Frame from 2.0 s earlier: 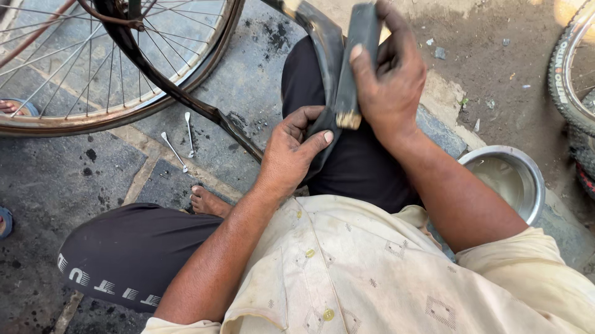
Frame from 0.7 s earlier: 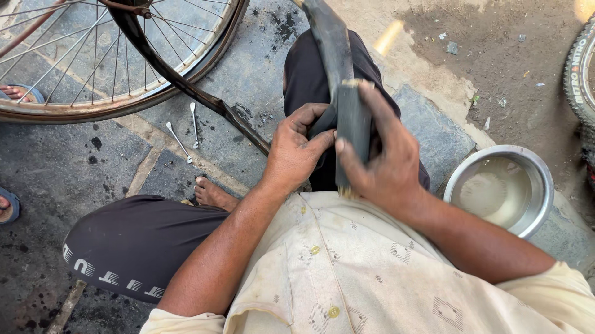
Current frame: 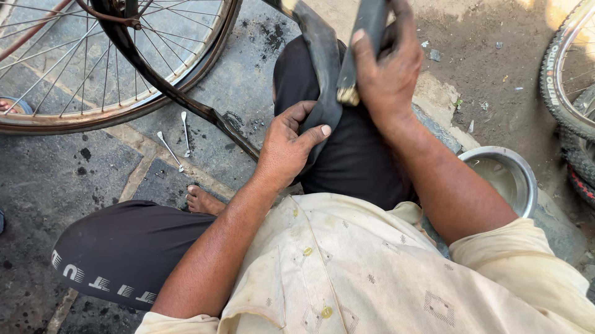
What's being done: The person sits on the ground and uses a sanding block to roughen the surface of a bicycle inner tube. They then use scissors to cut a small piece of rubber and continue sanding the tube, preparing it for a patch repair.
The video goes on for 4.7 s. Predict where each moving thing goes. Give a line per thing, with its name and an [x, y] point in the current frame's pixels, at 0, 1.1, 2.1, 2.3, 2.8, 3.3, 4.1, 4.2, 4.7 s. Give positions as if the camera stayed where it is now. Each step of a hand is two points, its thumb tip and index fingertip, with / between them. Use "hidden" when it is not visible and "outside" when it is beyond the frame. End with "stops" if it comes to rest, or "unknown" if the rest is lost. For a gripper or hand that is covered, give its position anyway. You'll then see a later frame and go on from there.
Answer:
dark sanding block: [363, 48] [369, 65] [350, 80] [380, 79] [392, 57] [395, 51] [345, 97] [357, 48] [353, 45]
black bicycle inner tube: [323, 58] [321, 61] [325, 51] [332, 60] [337, 59] [335, 59] [330, 45] [332, 51] [327, 43]
right hand: [352, 53]/[389, 5] [353, 77]/[388, 18] [347, 78]/[378, 29] [365, 83]/[402, 32] [367, 66]/[406, 24] [372, 55]/[411, 11] [343, 99]/[367, 51] [356, 53]/[384, 9] [353, 50]/outside

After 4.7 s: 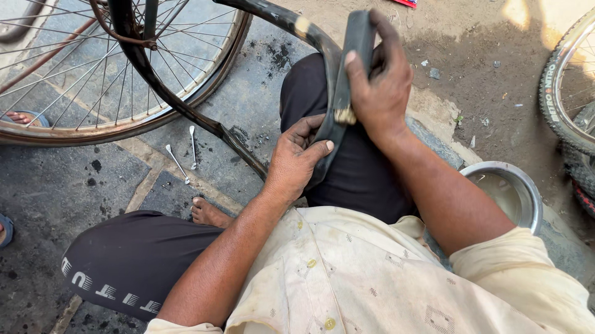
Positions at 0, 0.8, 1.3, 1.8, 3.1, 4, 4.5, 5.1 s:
dark sanding block: [354, 65] [340, 155] [340, 154] [382, 108] [378, 93] [355, 59] [351, 63] [369, 31]
black bicycle inner tube: [330, 63] [332, 76] [328, 76] [325, 79] [331, 75] [329, 67] [327, 66] [330, 75]
left hand: [331, 146]/[332, 120] [321, 151]/[324, 114] [317, 155]/[324, 112] [319, 157]/[315, 124] [327, 144]/[329, 125] [329, 145]/[333, 116] [330, 147]/[330, 116] [324, 144]/[322, 115]
right hand: [355, 69]/[384, 23] [342, 136]/[364, 91] [345, 119]/[369, 76] [383, 97]/[409, 54] [362, 92]/[396, 49] [354, 59]/[381, 14] [351, 64]/[378, 18] [372, 32]/outside

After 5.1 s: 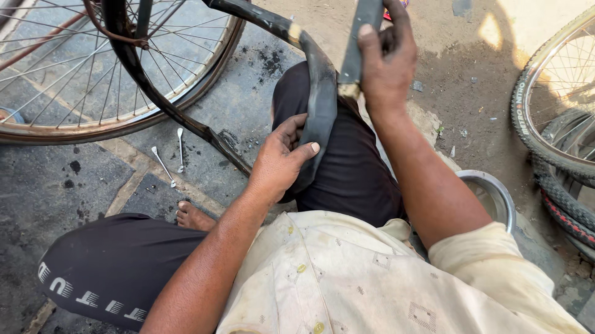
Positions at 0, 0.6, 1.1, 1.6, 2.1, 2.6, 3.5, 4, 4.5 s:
dark sanding block: [361, 42] [314, 196] [385, 50] [382, 104] [338, 154] [336, 155] [350, 141] [355, 119] [355, 104]
black bicycle inner tube: [323, 82] [324, 89] [320, 87] [319, 90] [318, 86] [318, 84] [311, 88] stops
left hand: [315, 148]/[313, 120] [308, 152]/[310, 130] [302, 148]/[304, 129] [312, 155]/[315, 145] [320, 152]/[321, 144] [319, 148]/[322, 138] [312, 148]/[316, 129] [306, 152]/[311, 127] [304, 152]/[310, 126]
right hand: [363, 42]/[384, 10] [327, 185]/[308, 162] [360, 82]/[359, 59] [389, 110]/[381, 77] [330, 141]/[355, 94] [331, 149]/[352, 104] [347, 128]/[371, 87] [351, 102]/[378, 63] [346, 96]/[374, 55]

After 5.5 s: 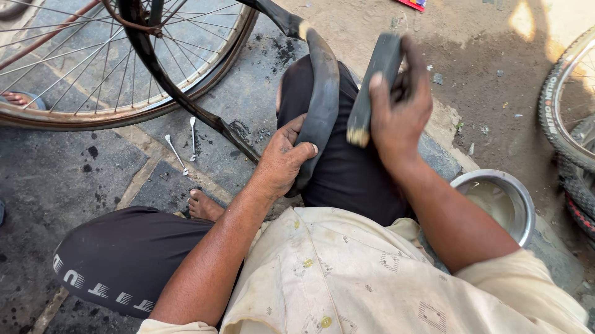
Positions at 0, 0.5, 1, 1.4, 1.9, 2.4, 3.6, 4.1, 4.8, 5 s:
dark sanding block: [375, 89] [367, 95] [360, 105] [380, 50] [392, 44] [374, 50] [385, 59] [378, 52] [389, 68] hidden
black bicycle inner tube: [324, 79] [323, 81] [324, 80] [332, 80] [330, 81] [332, 80] [315, 80] [321, 81] [287, 101] [90, 194]
left hand: [313, 149]/[320, 118] [317, 148]/[318, 111] [317, 148]/[319, 111] [321, 146]/[320, 107] [321, 144]/[317, 106] [320, 142]/[324, 122] [310, 157]/[303, 125] [307, 154]/[305, 123] [312, 136]/[298, 95] [214, 171]/[184, 142]
right hand: [366, 89]/[397, 48] [359, 85]/[390, 42] [360, 84]/[389, 44] [371, 48]/[411, 12] [382, 46]/[421, 10] [363, 53]/[399, 13] [396, 46]/[380, 30] [349, 87]/[345, 58] [365, 67]/[377, 47] [333, 103]/[340, 77]

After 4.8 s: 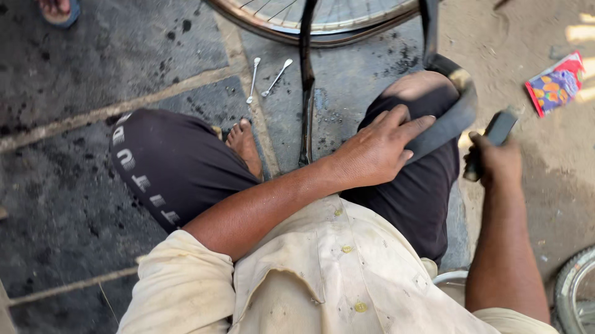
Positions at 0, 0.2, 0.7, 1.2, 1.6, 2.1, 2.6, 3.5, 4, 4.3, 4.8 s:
black bicycle inner tube: [453, 119] [455, 138] stops
brass-handled scissors: hidden hidden hidden hidden hidden [141, 94] [216, 18] [346, 68] [345, 73] [356, 98] [358, 111]
small grey rubber piece: hidden hidden hidden hidden hidden hidden hidden [178, 161] [180, 169] [167, 155] [186, 152]
left hand: [407, 155]/[428, 115] [322, 125]/[322, 84] [217, 157]/[224, 149] [186, 152]/[181, 140] [183, 140]/[184, 135] [118, 100]/[119, 94] [168, 48]/[173, 34] [181, 166]/[173, 165] [167, 170]/[172, 168] [188, 149]/[175, 147] [189, 142]/[191, 137]
right hand: [471, 128]/[493, 120] [415, 136]/[437, 120] [422, 104]/[436, 84] [363, 91]/[361, 70] [333, 103]/[333, 90] [264, 84]/[238, 70] [277, 32]/[254, 10] [345, 107]/[362, 80] [343, 111]/[360, 87] [342, 114]/[359, 94] [341, 114]/[354, 94]

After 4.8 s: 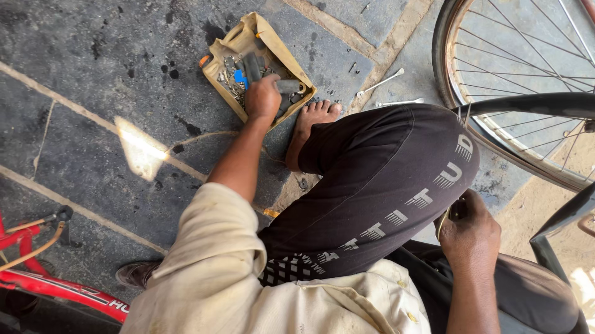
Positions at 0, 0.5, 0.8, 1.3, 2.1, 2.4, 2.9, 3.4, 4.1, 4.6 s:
brass-handled scissors: [448, 213] [504, 178] outside outside [460, 243] [457, 237] [453, 235] [449, 232] [446, 232] [439, 230]
small grey rubber piece: [265, 79] [362, 47] [537, 212] [523, 236] [530, 193] [519, 190] [522, 192] [528, 190] [501, 205] [488, 200]
left hand: [278, 73]/[282, 70] [351, 69]/outside [533, 219]/outside [536, 230]/[514, 222] [541, 198]/[532, 189] [531, 194]/[525, 185] [534, 196]/[524, 187] [538, 188]/[530, 181] [513, 203]/[515, 190] [515, 195]/[505, 186]
right hand: [434, 202]/[457, 196] [452, 202]/[476, 186] [518, 236]/[555, 214] [541, 257]/[581, 256] [414, 261]/[432, 237] [415, 254]/[429, 235] [411, 249]/[422, 235] [406, 245]/[418, 242] [403, 245]/[418, 240] [398, 247]/[411, 241]

